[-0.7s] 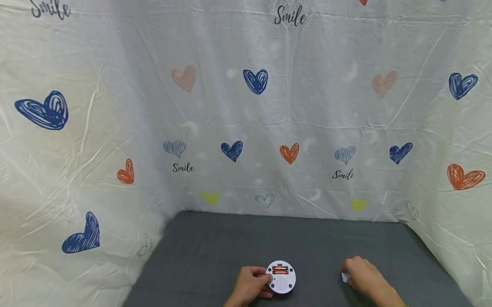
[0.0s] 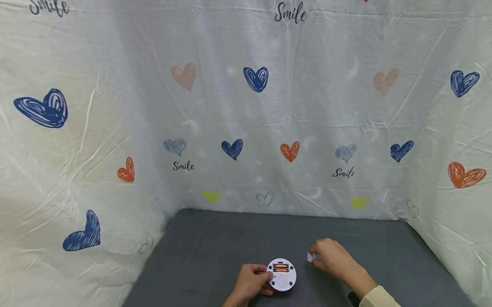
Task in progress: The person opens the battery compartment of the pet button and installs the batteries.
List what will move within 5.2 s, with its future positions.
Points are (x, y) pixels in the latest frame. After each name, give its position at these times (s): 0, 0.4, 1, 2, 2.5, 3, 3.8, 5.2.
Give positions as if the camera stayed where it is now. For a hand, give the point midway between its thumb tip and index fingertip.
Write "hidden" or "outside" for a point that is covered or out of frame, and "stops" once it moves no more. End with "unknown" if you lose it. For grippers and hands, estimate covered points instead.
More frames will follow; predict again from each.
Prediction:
small white battery cover: (314, 258) (296, 257) (282, 262) (280, 267) stops
right hand: (295, 255) (278, 254) (264, 260) (261, 264) (266, 254) (268, 261) (273, 255) (277, 270)

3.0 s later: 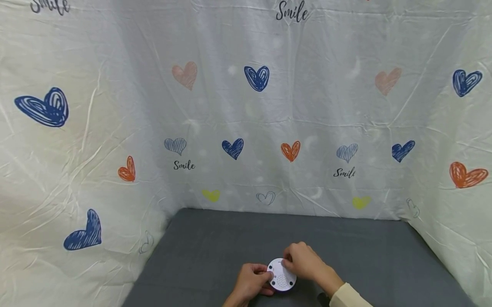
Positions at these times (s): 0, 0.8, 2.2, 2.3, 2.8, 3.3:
round white and pink pet button: (281, 275) (281, 275) (281, 275) (282, 275) (279, 262) (278, 253)
small white battery cover: (281, 267) (281, 267) (280, 267) (281, 267) (279, 255) (279, 253)
left hand: (257, 269) (257, 269) (258, 270) (257, 270) (256, 257) (253, 250)
right hand: (268, 260) (274, 254) (277, 270) (277, 270) (274, 254) (273, 249)

